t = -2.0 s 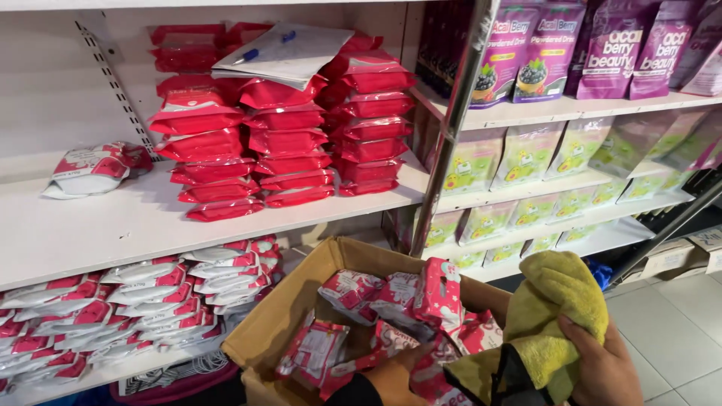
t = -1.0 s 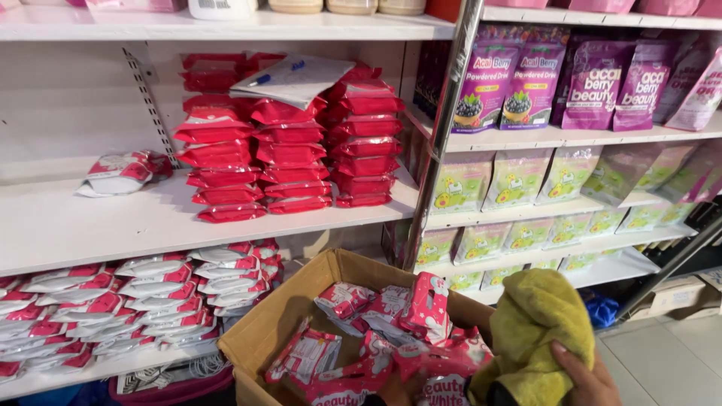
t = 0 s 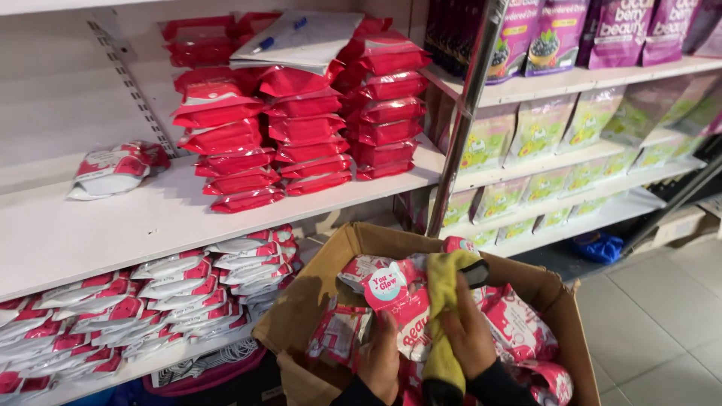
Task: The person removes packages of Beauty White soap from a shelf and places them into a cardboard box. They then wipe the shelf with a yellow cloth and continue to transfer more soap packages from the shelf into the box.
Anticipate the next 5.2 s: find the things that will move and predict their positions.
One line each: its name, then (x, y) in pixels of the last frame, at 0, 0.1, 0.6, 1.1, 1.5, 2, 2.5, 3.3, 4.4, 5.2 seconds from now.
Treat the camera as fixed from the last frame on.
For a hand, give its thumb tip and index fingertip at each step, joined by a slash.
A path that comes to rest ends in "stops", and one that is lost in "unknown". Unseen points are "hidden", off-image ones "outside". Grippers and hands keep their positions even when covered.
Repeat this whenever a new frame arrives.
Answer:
yellow cleaning cloth: (447, 310) (442, 316) (457, 327) (474, 354) (484, 362) (435, 332) (431, 323) (458, 291) (499, 333) (499, 327)
pink Beauty White soap pack: (408, 316) (408, 318) (419, 324) (428, 322) (435, 307) (428, 276) (418, 277) (421, 296) (460, 297) (432, 309)
left hand: (384, 309)/(411, 295) (383, 312)/(403, 294) (392, 315)/(419, 297) (386, 303)/(411, 291) (387, 287)/(383, 283) (414, 314)/(420, 294) (396, 304)/(424, 297) (395, 299)/(421, 281) (435, 274)/(427, 243) (422, 319)/(403, 284)
right hand: (436, 315)/(445, 281) (452, 327)/(463, 281) (461, 342)/(461, 303) (478, 333)/(486, 310) (468, 347)/(471, 317) (437, 361)/(439, 318) (428, 356)/(444, 305) (450, 298)/(472, 263) (471, 364)/(512, 307) (487, 337)/(494, 293)

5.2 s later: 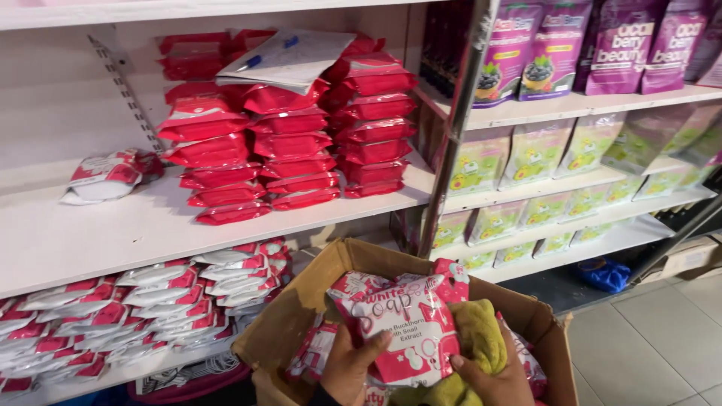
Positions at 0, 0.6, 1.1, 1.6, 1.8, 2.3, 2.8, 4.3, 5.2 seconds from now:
yellow cleaning cloth: (474, 350) (309, 284) (174, 231) (152, 200) (157, 195) (166, 195) (199, 225) (469, 372) (459, 388)
pink Beauty White soap pack: (400, 327) (256, 274) (112, 209) (113, 160) (120, 157) (127, 162) (125, 151) stops
pink Beauty White soap pack: hidden hidden hidden hidden hidden hidden hidden (400, 375) (420, 340)
left hand: (389, 337)/(376, 300) (228, 264)/(227, 254) (81, 216)/(83, 193) (90, 163)/(94, 159) (97, 157)/(92, 158) (108, 161)/(102, 165) (100, 175)/(65, 169) (365, 391)/(368, 364) (407, 333)/(395, 296)

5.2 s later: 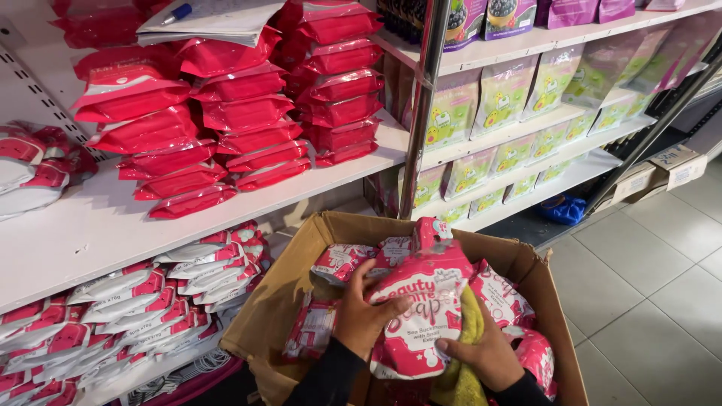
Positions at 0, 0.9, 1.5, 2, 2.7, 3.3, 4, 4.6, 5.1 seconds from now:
yellow cleaning cloth: (465, 350) (438, 308) (443, 308) (424, 306) (474, 344) (435, 317) (463, 278) (447, 274) (466, 295)
pink Beauty White soap pack: (420, 310) (419, 260) (419, 264) (411, 263) (431, 291) (407, 264) (414, 276) (398, 275) (387, 270)
left hand: (407, 306)/(387, 269) (393, 277)/(419, 271) (387, 282)/(414, 270) (380, 287)/(407, 275) (369, 254)/(384, 244) (384, 272)/(409, 263) (384, 281)/(412, 268) (374, 276)/(405, 267) (349, 259)/(384, 247)
right hand: (440, 343)/(453, 286) (428, 332)/(433, 304) (412, 327)/(427, 283) (397, 340)/(411, 297) (460, 336)/(459, 289) (446, 333)/(461, 285) (448, 298)/(468, 261) (434, 305)/(446, 273) (455, 327)/(468, 298)

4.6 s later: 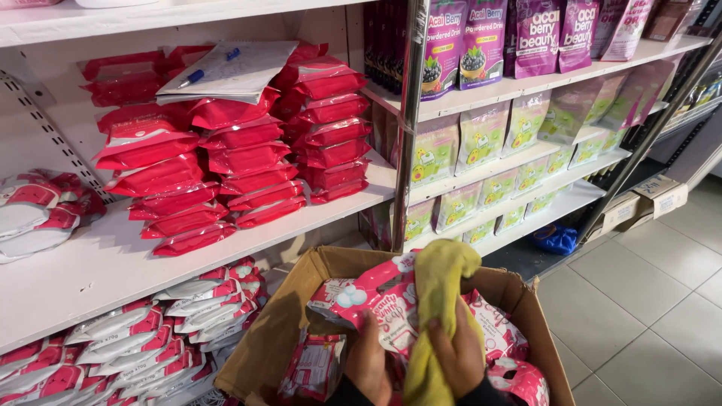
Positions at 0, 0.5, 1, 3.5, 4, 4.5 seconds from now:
yellow cleaning cloth: (438, 304) (459, 327) hidden hidden hidden hidden
pink Beauty White soap pack: (389, 307) (379, 303) (380, 283) (400, 315) (394, 310) (401, 320)
left hand: (366, 309)/(396, 299) (341, 292)/(375, 279) (388, 294)/(403, 283) (359, 312)/(385, 296) (360, 312)/(393, 306) (381, 324)/(397, 313)
right hand: (426, 337)/(437, 304) (449, 360)/(461, 329) unknown

